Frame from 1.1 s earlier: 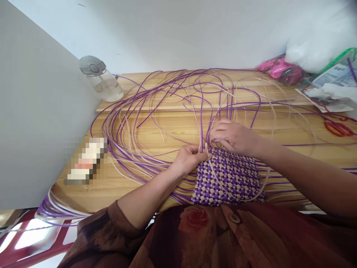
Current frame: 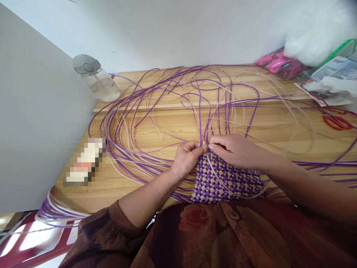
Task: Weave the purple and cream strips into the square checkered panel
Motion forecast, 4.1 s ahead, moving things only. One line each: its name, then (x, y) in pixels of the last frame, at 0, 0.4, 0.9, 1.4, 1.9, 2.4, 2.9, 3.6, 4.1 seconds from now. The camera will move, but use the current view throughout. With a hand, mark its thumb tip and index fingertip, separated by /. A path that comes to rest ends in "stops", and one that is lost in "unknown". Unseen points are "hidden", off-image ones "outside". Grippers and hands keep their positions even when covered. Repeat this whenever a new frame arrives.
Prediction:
cream strip: (224, 185) (222, 180) (217, 170) (213, 157) (210, 148) (209, 136) hidden hidden hidden
right hand: (212, 146)/(219, 153) (213, 151)/(223, 155) (222, 175)/(220, 166) (233, 160)/(224, 162) (214, 143)/(214, 149) (215, 140)/(213, 141) (216, 152)/(216, 153) (212, 143)/(203, 143) (212, 145)/(203, 147)

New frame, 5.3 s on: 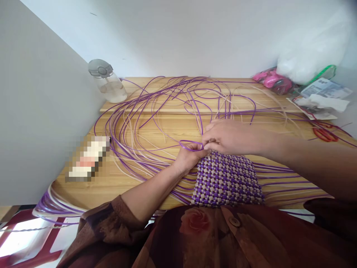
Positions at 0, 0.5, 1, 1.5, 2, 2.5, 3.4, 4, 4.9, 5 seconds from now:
purple strip: (189, 143) (156, 151) (154, 145) (152, 138) (179, 127) (174, 130) (247, 157) (243, 156) (240, 145) (240, 142)
cream strip: hidden hidden hidden hidden hidden hidden (212, 138) (216, 131) (210, 149) (210, 149)
right hand: (205, 147)/(207, 152) (196, 147)/(199, 149) unknown

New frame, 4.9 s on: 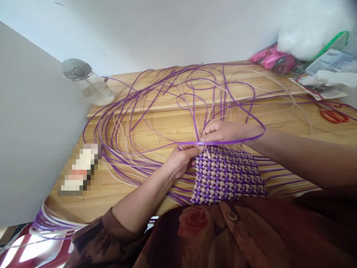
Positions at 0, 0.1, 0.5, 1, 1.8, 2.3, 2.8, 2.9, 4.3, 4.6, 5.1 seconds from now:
purple and cream checkered woven panel: (226, 175) (226, 175) (227, 176) (226, 176) (226, 177) (225, 179) (226, 177) (226, 177) (214, 183) (216, 182) (225, 178)
purple strip: (237, 141) (237, 138) (254, 123) (254, 128) (244, 144) (227, 137) (233, 141) (233, 142) (226, 152) (226, 161) (238, 151)
cream strip: (205, 147) (205, 147) (207, 150) hidden hidden (205, 153) (207, 152) (206, 153) (207, 162) (205, 163) (211, 160)
right hand: (201, 142)/(209, 145) (202, 143)/(209, 144) (208, 142)/(206, 142) (207, 143)/(201, 148) (189, 145)/(189, 149) (209, 151)/(211, 151) (203, 145)/(207, 147) (203, 145)/(207, 147) (209, 172)/(213, 174) (203, 175)/(211, 178) (197, 130)/(200, 133)

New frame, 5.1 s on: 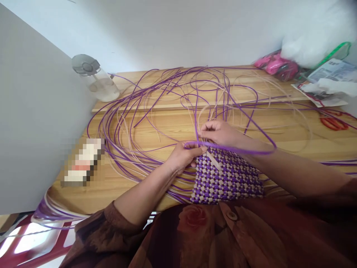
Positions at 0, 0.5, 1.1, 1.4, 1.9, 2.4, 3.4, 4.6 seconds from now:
purple and cream checkered woven panel: (226, 176) (226, 173) (226, 179) (226, 178) (225, 177) (225, 180) (224, 179) (211, 176)
purple strip: (240, 150) (240, 130) (259, 117) (201, 118) (206, 136) (207, 142) (210, 170) (203, 166)
cream strip: (213, 159) (210, 122) hidden hidden hidden hidden hidden hidden
left hand: (210, 149)/(204, 153) (208, 157)/(202, 154) (205, 156)/(201, 152) (207, 154)/(199, 150) (208, 153)/(199, 151) (208, 151)/(200, 154) (209, 152)/(200, 153) (209, 143)/(196, 151)
right hand: (200, 129)/(203, 133) (216, 109)/(225, 117) (201, 139)/(196, 136) (205, 134)/(206, 135) (212, 132)/(208, 132) (212, 150)/(206, 151) (210, 151)/(212, 155) (204, 147)/(216, 156)

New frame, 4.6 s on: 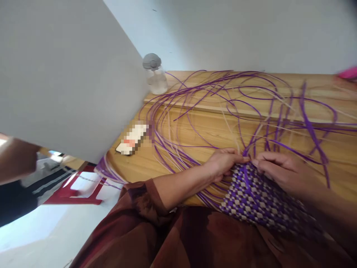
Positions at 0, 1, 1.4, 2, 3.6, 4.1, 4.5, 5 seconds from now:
purple and cream checkered woven panel: (259, 197) (285, 209) (288, 207) (291, 208) (285, 209) (286, 209) (289, 210) (289, 205)
purple strip: (248, 182) (318, 183) (290, 145) (262, 141) hidden hidden hidden (228, 131)
left hand: (267, 160)/(244, 163) (271, 164)/(254, 168) (269, 166)/(251, 166) (269, 169)/(253, 166) (261, 165)/(246, 164) (262, 164)/(245, 164) (266, 165)/(245, 165) (268, 166)/(251, 166)
right hand: (258, 162)/(270, 177) (260, 156)/(256, 159) (314, 165)/(290, 162) (267, 157)/(263, 159) unknown

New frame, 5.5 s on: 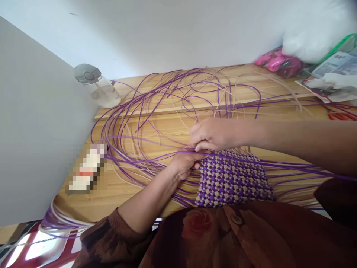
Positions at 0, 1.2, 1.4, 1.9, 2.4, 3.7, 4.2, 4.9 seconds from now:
purple and cream checkered woven panel: (234, 179) (232, 179) (232, 178) (226, 185) (224, 185) (232, 179) (231, 184) (232, 182)
purple strip: (178, 153) (169, 35) (169, 144) (171, 146) (170, 145) (171, 144) (168, 142) hidden
left hand: (212, 155)/(208, 151) (206, 148)/(203, 152) (208, 149)/(202, 152) (208, 150)/(204, 153) (208, 148)/(202, 153) (212, 150)/(203, 154) (210, 164)/(205, 156) (213, 154)/(199, 153)
right hand: (197, 147)/(200, 151) (176, 43)/(177, 53) (186, 122)/(198, 125) (207, 156)/(208, 157) (208, 168)/(210, 171) (208, 106)/(211, 110) (195, 153)/(199, 153) (198, 138)/(191, 137)

